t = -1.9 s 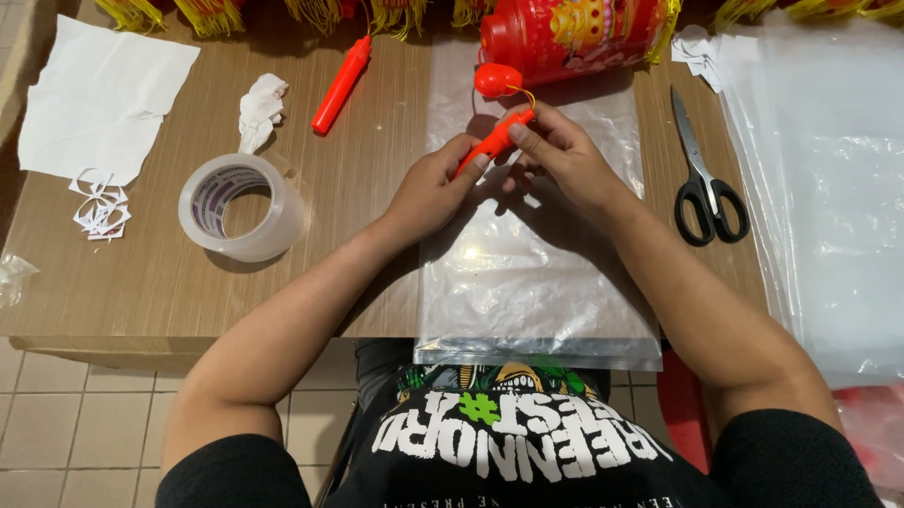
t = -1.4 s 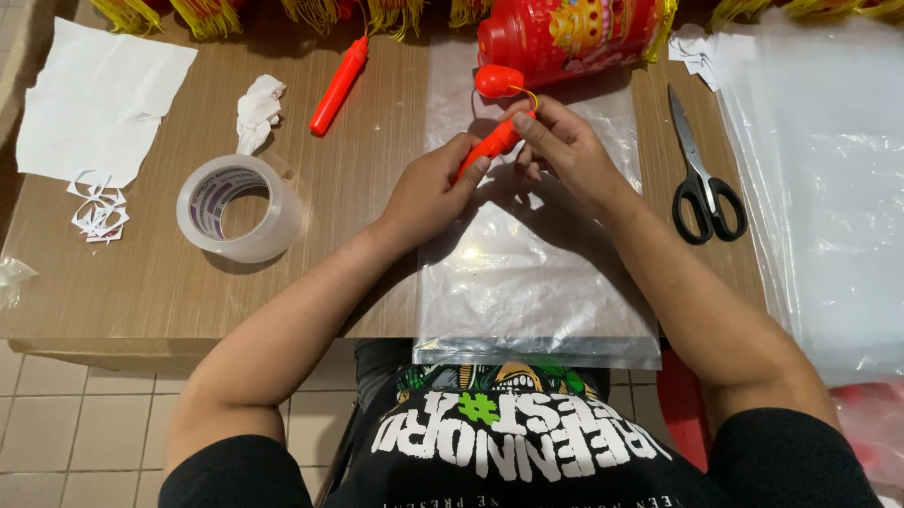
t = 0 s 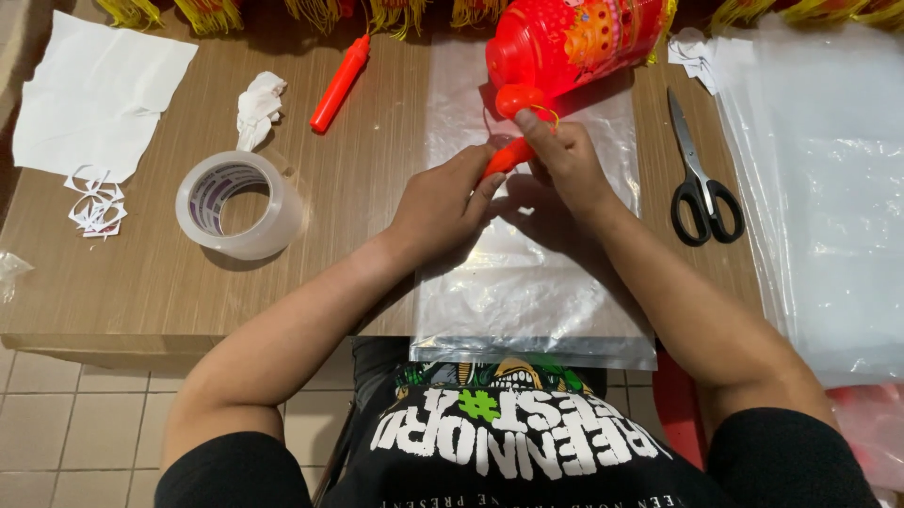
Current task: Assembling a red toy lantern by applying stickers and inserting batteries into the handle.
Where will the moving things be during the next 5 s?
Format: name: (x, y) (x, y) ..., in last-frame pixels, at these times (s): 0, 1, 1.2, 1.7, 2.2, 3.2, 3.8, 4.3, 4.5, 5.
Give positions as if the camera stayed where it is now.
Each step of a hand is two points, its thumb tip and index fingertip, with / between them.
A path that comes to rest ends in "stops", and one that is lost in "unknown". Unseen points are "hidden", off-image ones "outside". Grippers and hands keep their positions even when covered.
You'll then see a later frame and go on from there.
red toy lantern: (576, 40) (504, 83) (550, 67) (560, 99) (568, 89) (530, 99) (571, 65) (555, 82) (551, 85) (552, 96)
red lantern handle tube: (497, 165) (445, 181) (380, 127) (409, 99) (410, 108) (413, 98) stops
red conical handle cap: (525, 145) (487, 167) (386, 87) (414, 35) (415, 52) (419, 47) (412, 39) (414, 42) (416, 44) (421, 46)
left hand: (504, 170)/(500, 156) (445, 197)/(459, 166) (386, 145)/(394, 128) (408, 102)/(426, 104) (404, 101)/(427, 110) (412, 99)/(425, 109) (406, 110)/(422, 99) (408, 115)/(418, 99) (408, 117)/(419, 100) (411, 117)/(425, 106)
right hand: (531, 110)/(534, 167) (501, 137)/(543, 49) (522, 155)/(597, 25) (625, 64)/(560, 48) (631, 56)/(552, 49) (584, 91)/(538, 77) (520, 124)/(631, 12) (527, 112)/(616, 26) (523, 131)/(605, 35) (564, 128)/(577, 58)

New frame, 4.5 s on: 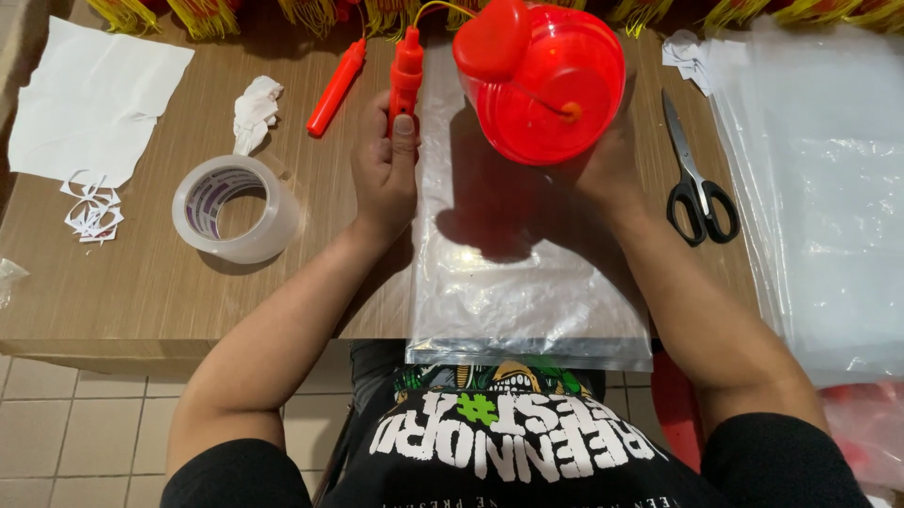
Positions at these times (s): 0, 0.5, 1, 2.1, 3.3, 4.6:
red toy lantern: (545, 87) (546, 99) (535, 115) (502, 101) (503, 110) (534, 102)
left hand: (402, 120)/(414, 104) (405, 120)/(419, 110) (410, 120)/(424, 107) (416, 124)/(433, 95) (403, 114)/(417, 90) (402, 114)/(416, 121)
right hand: (518, 134)/(598, 38) (558, 130)/(570, 61) (592, 96)/(534, 76) (606, 69)/(543, 60) (513, 194)/(540, 56) (551, 131)/(548, 69)

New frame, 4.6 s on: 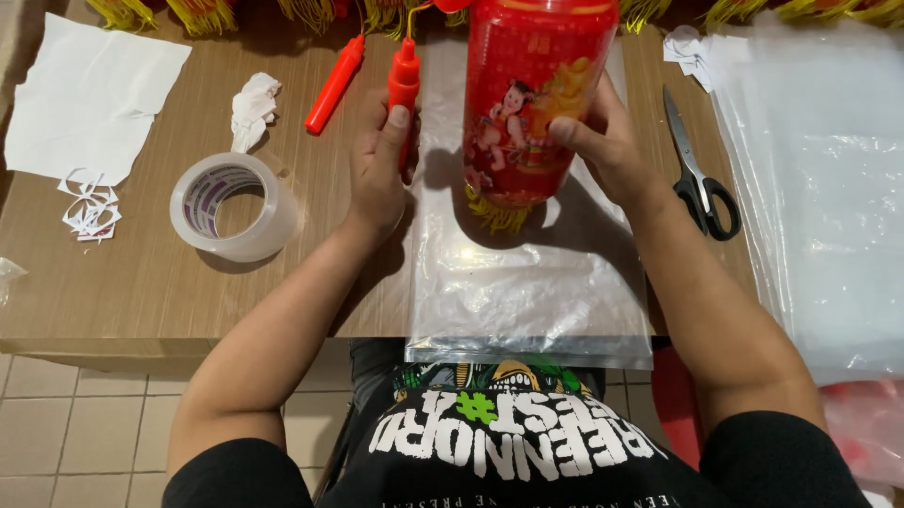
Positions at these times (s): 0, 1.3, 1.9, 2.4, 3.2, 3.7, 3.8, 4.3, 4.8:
red toy lantern: (534, 99) (573, 42) stops
red lantern handle tube: (403, 106) (462, 161) (479, 189) (495, 178) (483, 185) (476, 193) (459, 209) (481, 182) (484, 180)
red conical handle cap: (407, 58) (495, 138) (516, 170) (514, 167) (511, 164) (510, 166) (509, 169) (511, 162) (514, 160)
left hand: (401, 111)/(415, 119) (474, 176)/(480, 137) (503, 204)/(501, 188) (508, 200)/(501, 166) (513, 203)/(499, 159) (504, 182)/(504, 173) (495, 175)/(501, 182) (501, 194)/(498, 160) (503, 180)/(507, 167)
right hand: (551, 128)/(548, 66) (512, 127)/(515, 161) (502, 144)/(529, 194) (504, 132)/(528, 187) (504, 131)/(517, 186) (504, 134)/(520, 188) (499, 132)/(519, 190) (507, 133)/(509, 185) (511, 128)/(527, 183)

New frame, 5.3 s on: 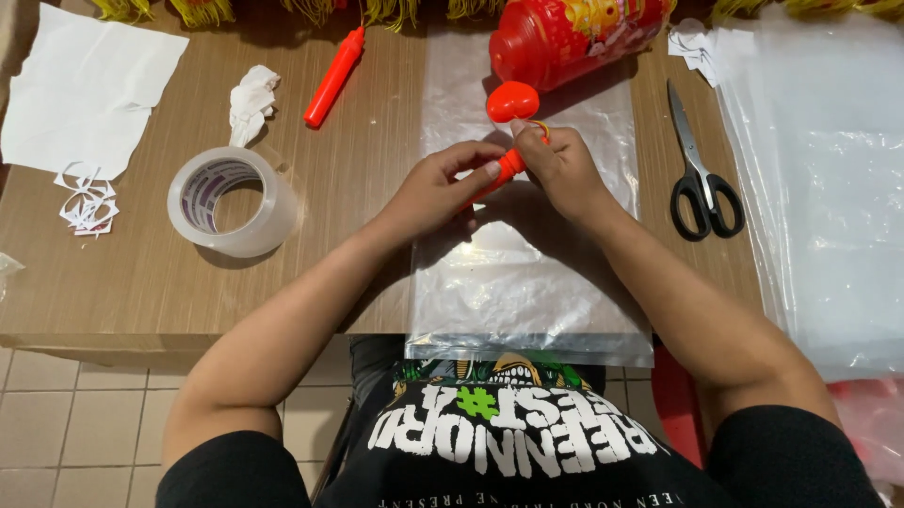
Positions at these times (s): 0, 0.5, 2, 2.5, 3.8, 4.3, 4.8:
red lantern handle tube: (484, 183) (481, 179) (459, 204) (478, 184) (478, 159) (485, 143) (498, 118)
red conical handle cap: (516, 159) (515, 159) (514, 163) (518, 159) (506, 184) stops
AA battery: hidden hidden hidden hidden (468, 129) (453, 115) (381, 77)
left hand: (502, 171)/(508, 159) (508, 183)/(503, 161) (500, 172)/(507, 173) (510, 184)/(504, 150) (491, 151)/(476, 118) (459, 122)/(462, 101) (383, 73)/(379, 62)
right hand: (510, 121)/(535, 176) (511, 128)/(534, 178) (512, 127)/(534, 184) (518, 124)/(540, 179) (513, 150)/(548, 155) (494, 176)/(493, 156) (505, 150)/(509, 138)

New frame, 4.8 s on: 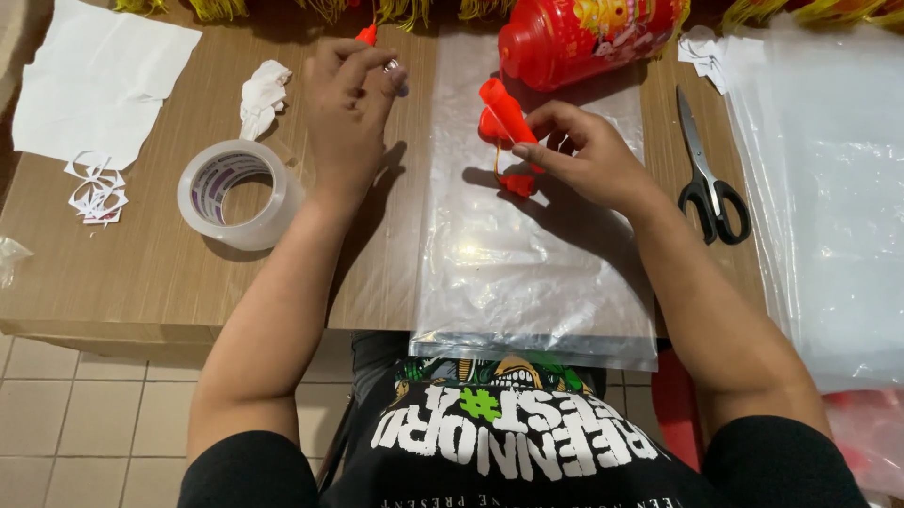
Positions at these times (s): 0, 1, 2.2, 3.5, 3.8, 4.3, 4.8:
red lantern handle tube: (510, 119) (520, 122) (523, 126) (557, 84) (557, 84) (559, 70) (541, 103)
red conical handle cap: (517, 183) (517, 183) (517, 183) (517, 183) (517, 183) (517, 189) (465, 115)
AA battery: (395, 75) (393, 93) stops
left hand: (398, 70)/(395, 60) (395, 94)/(395, 84) (476, 131)/(488, 161) (385, 114)/(369, 111) (388, 115)/(372, 106) (515, 200)/(528, 167) (466, 130)/(477, 102)
right hand: (517, 151)/(521, 139) (522, 138)/(528, 115) (557, 124)/(526, 112) (571, 92)/(576, 72) (573, 95)/(574, 72) (558, 99)/(570, 74) (554, 112)/(557, 92)

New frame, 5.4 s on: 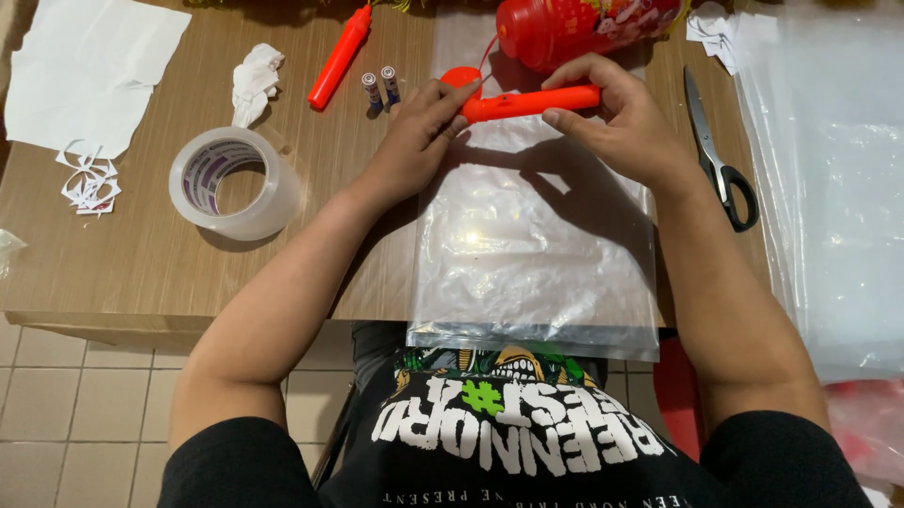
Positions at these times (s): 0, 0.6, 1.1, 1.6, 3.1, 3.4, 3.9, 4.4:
right hand: (547, 113)/(548, 92) (546, 112)/(546, 100) (550, 96)/(556, 129) (542, 105)/(552, 135) (547, 109)/(547, 94) (555, 93)/(559, 130) (549, 101)/(559, 113) (543, 118)/(551, 108)

